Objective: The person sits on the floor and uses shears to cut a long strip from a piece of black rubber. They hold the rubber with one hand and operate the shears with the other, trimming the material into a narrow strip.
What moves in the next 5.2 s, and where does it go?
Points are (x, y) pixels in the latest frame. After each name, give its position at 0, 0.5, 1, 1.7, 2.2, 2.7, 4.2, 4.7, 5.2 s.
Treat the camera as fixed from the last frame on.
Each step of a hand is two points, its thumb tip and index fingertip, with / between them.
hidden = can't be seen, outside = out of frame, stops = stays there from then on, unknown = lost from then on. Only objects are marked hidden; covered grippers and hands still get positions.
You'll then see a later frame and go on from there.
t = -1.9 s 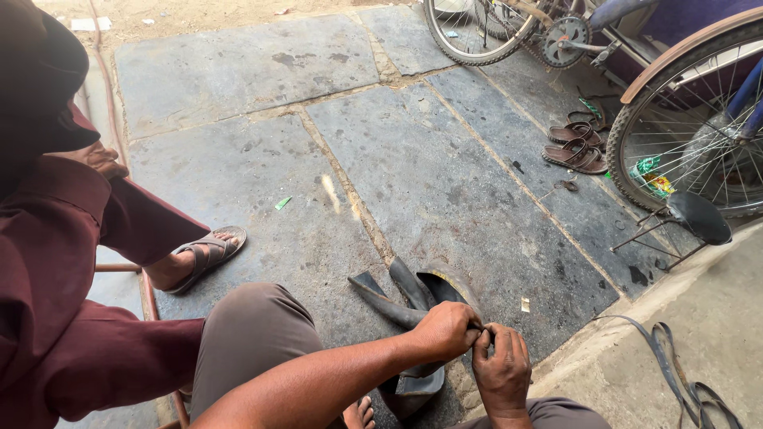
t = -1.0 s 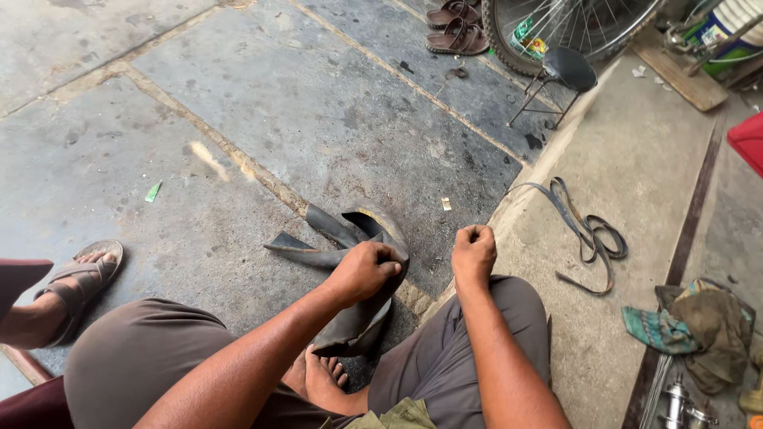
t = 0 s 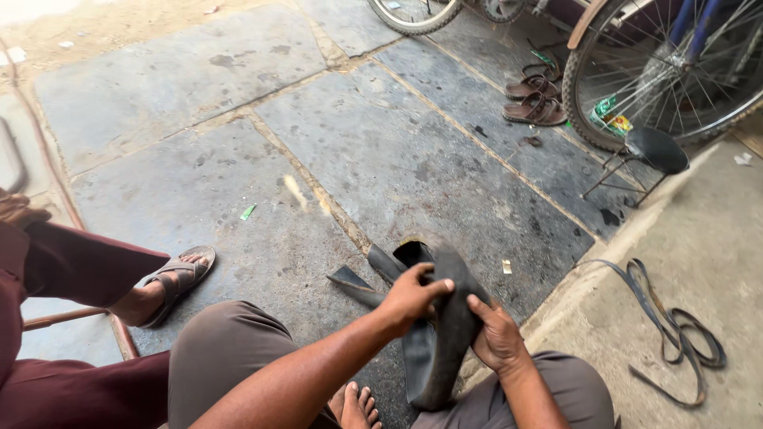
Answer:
black rubber inner tube piece: (446, 316) (481, 291) (425, 276) (430, 278) (458, 273) (432, 300) (422, 296) (438, 293) (379, 213)
left hand: (450, 286)/(439, 271) (460, 366)/(450, 360) (432, 257)/(431, 269) (555, 332)/(552, 268) (447, 331)/(443, 308) (431, 267)/(438, 275) (423, 272)/(425, 273) (422, 284)/(418, 267) (365, 228)/(365, 208)
right hand: (472, 297)/(459, 286) (526, 277)/(503, 269) (429, 321)/(426, 304) (494, 282)/(479, 263) (482, 265)/(479, 247) (469, 309)/(432, 293) (433, 314)/(430, 290) (490, 300)/(497, 287) outside

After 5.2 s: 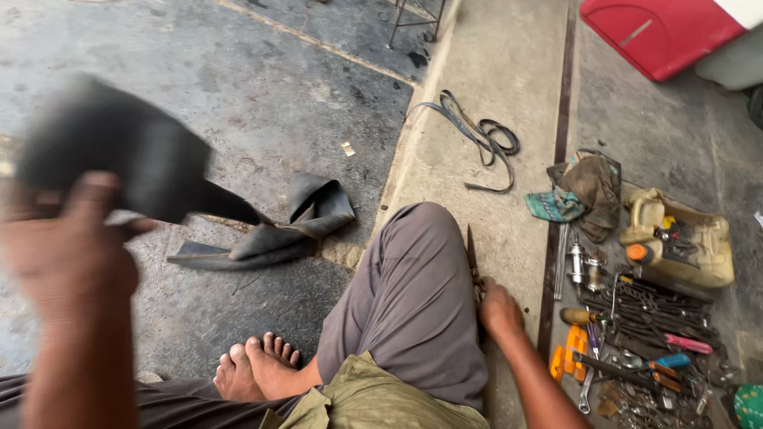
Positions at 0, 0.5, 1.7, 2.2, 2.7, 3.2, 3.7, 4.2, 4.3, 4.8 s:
black rubber inner tube piece: (125, 153) (163, 167) (208, 201) (217, 208) (231, 208) (229, 202) (229, 201) (225, 204) stops
brass-handled metal shears: (475, 272) (477, 280) (274, 274) (270, 268) (273, 263) stops
left hand: (114, 182)/(97, 154) (156, 183)/(119, 147) (207, 201)/(179, 165) (217, 205)/(196, 176) (228, 212)/(216, 179) (228, 210)/(208, 176) (227, 213)/(212, 175) (228, 217)/(224, 198) (225, 217)/(217, 195) (227, 217)/(216, 200)
right hand: (489, 291)/(490, 277) (481, 281)/(479, 286) (262, 311)/(273, 290) (255, 307)/(273, 289) stops

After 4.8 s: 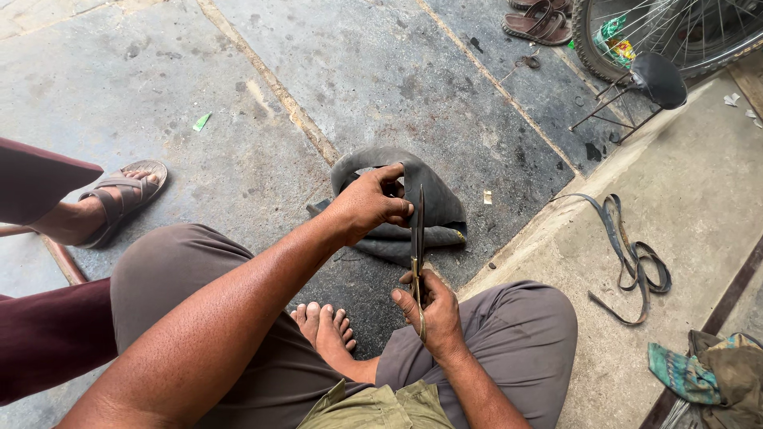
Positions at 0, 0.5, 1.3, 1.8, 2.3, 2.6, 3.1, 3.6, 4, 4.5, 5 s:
brass-handled metal shears: (418, 265) (419, 265) (419, 267) (415, 267) (418, 267) (415, 269) (416, 269) (409, 271) stops
left hand: (411, 208)/(409, 191) (410, 202)/(410, 179) (410, 204)/(411, 184) (408, 203)/(405, 188) (411, 219)/(413, 186) (408, 214)/(409, 188) (412, 221)/(413, 203) (404, 216)/(401, 189) (401, 216)/(399, 186) (407, 225)/(410, 203) (399, 211)/(399, 185)
right hand: (390, 292)/(404, 282) (392, 291)/(403, 286) (394, 293)/(404, 288) (396, 294)/(405, 292) (392, 292)/(405, 291) (396, 295)/(406, 296) (392, 294)/(402, 292) (387, 296)/(397, 294) stops

